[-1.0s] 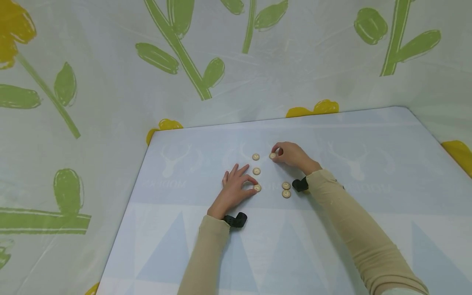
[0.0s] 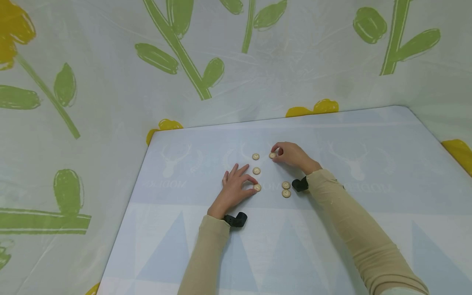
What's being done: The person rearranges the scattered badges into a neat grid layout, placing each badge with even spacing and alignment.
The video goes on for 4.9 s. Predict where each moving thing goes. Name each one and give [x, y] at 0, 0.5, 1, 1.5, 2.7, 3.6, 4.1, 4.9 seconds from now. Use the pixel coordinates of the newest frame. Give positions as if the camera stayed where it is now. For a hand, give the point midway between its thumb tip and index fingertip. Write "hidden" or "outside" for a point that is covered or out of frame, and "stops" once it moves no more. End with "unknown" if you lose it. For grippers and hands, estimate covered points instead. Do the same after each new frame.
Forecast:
right hand: [272, 156] [272, 157] [272, 157] [276, 152] [286, 164] [284, 180] [283, 185] [286, 188]

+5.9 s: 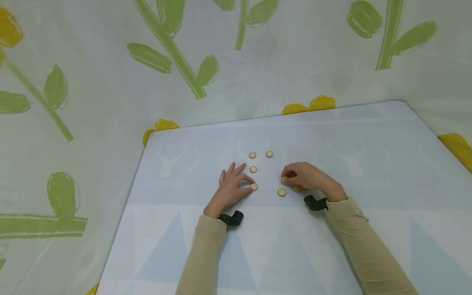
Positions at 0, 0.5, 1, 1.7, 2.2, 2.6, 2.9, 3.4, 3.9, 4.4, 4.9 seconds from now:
round cream badge: [285, 179] [283, 173] [284, 171] [283, 171] [283, 172] [285, 170] [284, 170] [282, 169] [278, 168] [275, 169] [273, 170]
right hand: [283, 182] [281, 175] [281, 171] [280, 171] [282, 172] [283, 170] [283, 171] [282, 170] [277, 169] [274, 170] [272, 171]

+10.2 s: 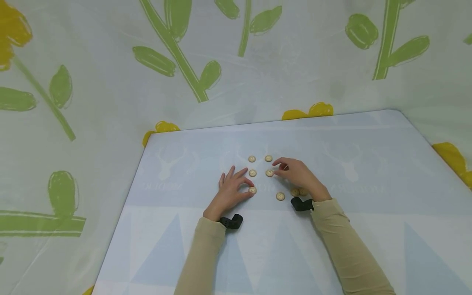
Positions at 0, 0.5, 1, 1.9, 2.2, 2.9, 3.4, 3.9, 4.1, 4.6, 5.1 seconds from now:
round cream badge: [280, 196] [280, 196] [280, 196] [280, 196] [280, 195] [281, 191] [282, 185] [282, 184] [281, 183] [280, 182] [275, 184]
right hand: [273, 170] [273, 168] [275, 174] [278, 192] [278, 197] [278, 195] [279, 188] [279, 184] [278, 183] [278, 183] [274, 186]

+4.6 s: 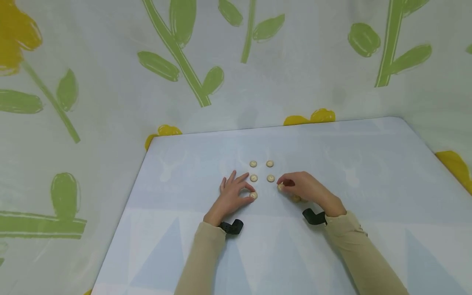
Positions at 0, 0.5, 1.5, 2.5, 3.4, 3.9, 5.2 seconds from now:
round cream badge: [281, 187] [276, 189] [273, 194] stops
right hand: [279, 188] [275, 191] [271, 196] stops

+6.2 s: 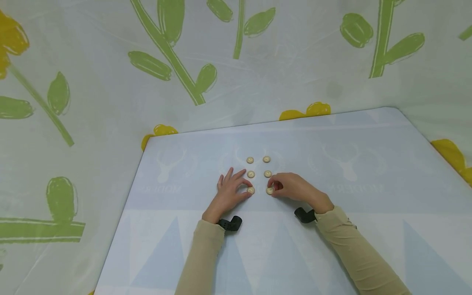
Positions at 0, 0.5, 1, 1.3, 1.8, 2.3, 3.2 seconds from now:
right hand: [270, 193] [270, 186] [282, 176] [289, 174] [299, 179] [300, 184] [301, 186]

